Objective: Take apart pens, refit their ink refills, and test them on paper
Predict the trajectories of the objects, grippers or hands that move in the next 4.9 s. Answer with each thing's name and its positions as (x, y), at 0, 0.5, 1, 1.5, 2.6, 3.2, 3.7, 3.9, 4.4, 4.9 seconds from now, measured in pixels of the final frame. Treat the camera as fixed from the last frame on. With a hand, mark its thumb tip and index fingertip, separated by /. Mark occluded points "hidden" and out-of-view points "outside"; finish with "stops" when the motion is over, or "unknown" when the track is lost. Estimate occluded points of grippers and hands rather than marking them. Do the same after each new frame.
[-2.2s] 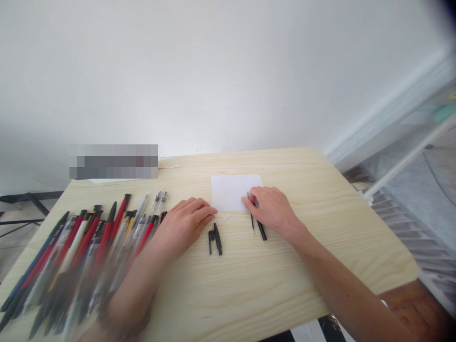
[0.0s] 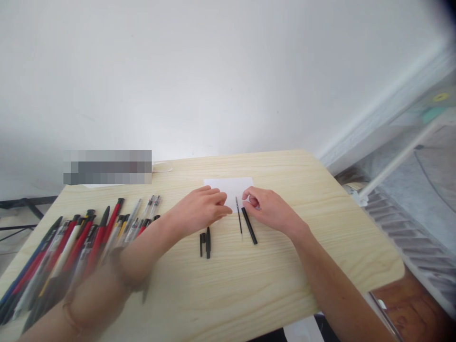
black pen barrel: (249, 225) (249, 225) (249, 225) (249, 225) (249, 225) (249, 225) (249, 225) (249, 225) (228, 229) (243, 223)
thin ink refill: (239, 216) (241, 217) (238, 216) (239, 209) (222, 194) (231, 196) (232, 192) (231, 193) (229, 200) (235, 199)
white paper sheet: (229, 191) (229, 191) (229, 191) (235, 188) (220, 181) stops
left hand: (227, 213)/(228, 215) (234, 206)/(238, 210) (233, 198)/(232, 203) (231, 198)/(229, 200) (209, 188)/(210, 192) (216, 197)/(224, 194) (201, 199)/(204, 196) (204, 213)/(209, 215) (201, 222)/(209, 222) (219, 229)/(227, 238)
right hand: (248, 203)/(246, 204) (253, 200)/(252, 203) (251, 202)/(252, 206) (244, 196)/(240, 189) (242, 187)/(235, 180) (232, 200)/(225, 202) (239, 197)/(237, 201) (237, 196)/(236, 207) (226, 218)/(237, 216) (238, 208)/(248, 214)

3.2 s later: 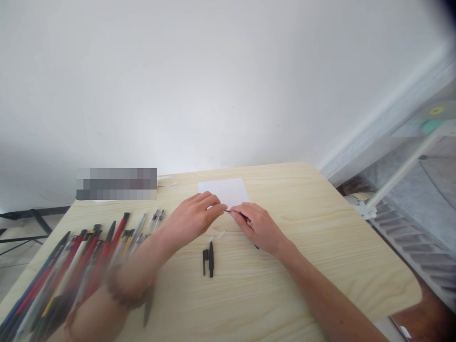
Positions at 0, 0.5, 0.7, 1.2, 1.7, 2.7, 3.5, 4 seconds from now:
black pen barrel: (255, 244) (255, 244) (255, 244) (233, 247) (247, 240) (238, 245) stops
thin ink refill: (234, 212) (236, 208) (234, 210) (233, 215) (239, 214) (243, 214) (248, 231) (248, 231)
left hand: (219, 213)/(228, 209) (205, 215)/(208, 212) (208, 230)/(213, 231) (204, 238)/(212, 238) (223, 246)/(231, 255) (231, 255)/(242, 248) (201, 232)/(205, 231) (201, 236)/(206, 234)
right hand: (235, 215)/(228, 217) (242, 213)/(240, 216) (240, 212)/(239, 223) (230, 234)/(241, 232) (242, 223)/(251, 229) (246, 218)/(255, 230) (253, 225)/(252, 221) (256, 223)/(253, 227)

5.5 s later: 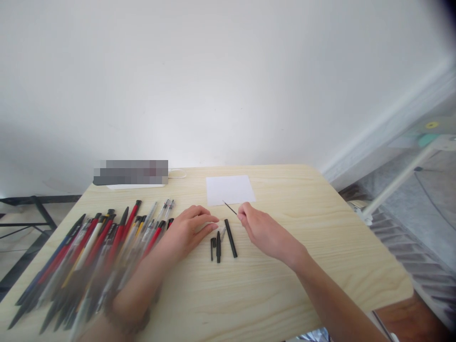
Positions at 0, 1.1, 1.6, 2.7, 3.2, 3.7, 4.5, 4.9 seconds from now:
black pen barrel: (231, 238) (231, 238) (236, 236) (231, 235) (233, 236) (225, 234) (207, 240) (209, 238)
thin ink refill: (234, 212) (212, 221) (203, 224) (206, 221) (204, 231) stops
left hand: (216, 226)/(220, 222) (213, 214)/(209, 224) (208, 214)/(201, 224) (210, 213)/(206, 222) (211, 217)/(203, 224) (216, 219)/(218, 221) (212, 214)/(208, 225) (211, 213)/(209, 225)
right hand: (242, 214)/(243, 223) (228, 233)/(226, 230) (232, 230)/(242, 235) (229, 226)/(237, 228) (233, 232)/(241, 237) (227, 233)/(231, 240) (231, 226)/(222, 230) (229, 227)/(230, 231)

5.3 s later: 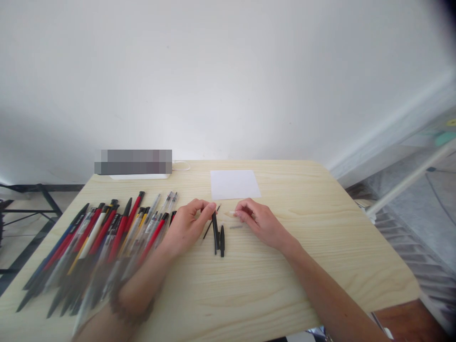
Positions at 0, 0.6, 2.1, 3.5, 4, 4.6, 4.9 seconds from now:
black pen barrel: (216, 230) (214, 227) (214, 225) (213, 211) (215, 215) (215, 223) (214, 224)
small white pen plunger: (230, 215) (240, 205) (231, 216) hidden hidden hidden hidden
small translucent pen cam: (236, 226) (236, 226) (236, 226) hidden (231, 221) (229, 217) (229, 217)
left hand: (215, 205)/(215, 214) (218, 209)/(222, 211) (225, 225)/(232, 222) (220, 214)/(223, 220) (223, 218)/(228, 215) (225, 223)/(232, 216) (226, 223)/(233, 217)
right hand: (239, 213)/(237, 214) (243, 206)/(240, 205) (237, 220)/(236, 215) (229, 226)/(224, 227) (238, 212)/(232, 211) (236, 217)/(230, 216) (235, 218)/(229, 216)

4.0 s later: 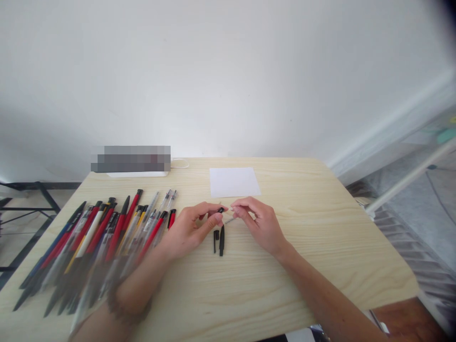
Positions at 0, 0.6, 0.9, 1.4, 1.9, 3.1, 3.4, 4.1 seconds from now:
black pen barrel: (214, 213) (214, 222) (214, 222) (214, 222) (208, 213) (207, 203) (209, 205) (202, 210)
small translucent pen cam: (230, 219) (229, 215) (228, 215) (229, 216) (226, 217) (235, 210) (233, 207) (236, 202)
left hand: (222, 216)/(227, 213) (225, 222)/(231, 214) (225, 222)/(232, 215) (226, 223)/(232, 216) (211, 201)/(215, 196) (214, 204)/(218, 202) (216, 206)/(220, 204) (215, 209)/(210, 216)
right hand: (238, 211)/(232, 210) (235, 215)/(230, 214) (234, 217)/(229, 214) (233, 220)/(227, 214) (235, 214)/(229, 213) (236, 212)/(233, 215) (236, 211)/(233, 209) (240, 207)/(234, 201)

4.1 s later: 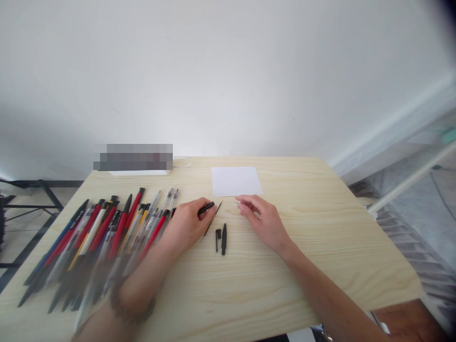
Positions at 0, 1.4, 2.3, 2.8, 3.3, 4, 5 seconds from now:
black pen barrel: (204, 209) (211, 221) (211, 219) stops
thin ink refill: (212, 220) (214, 215) (224, 214) (227, 214) (228, 213) (232, 208) (240, 202)
left hand: (217, 208)/(212, 215) (211, 221)/(207, 221) (220, 222)/(219, 224) (224, 220)/(222, 223) (226, 219)/(225, 219) (226, 217)/(227, 217) (227, 216)/(232, 210)
right hand: (243, 206)/(236, 200) (241, 207)/(237, 204) (239, 206)/(237, 204) (232, 216)/(231, 213) (236, 209)/(236, 209) (243, 203)/(241, 202) (260, 194)/(257, 192)

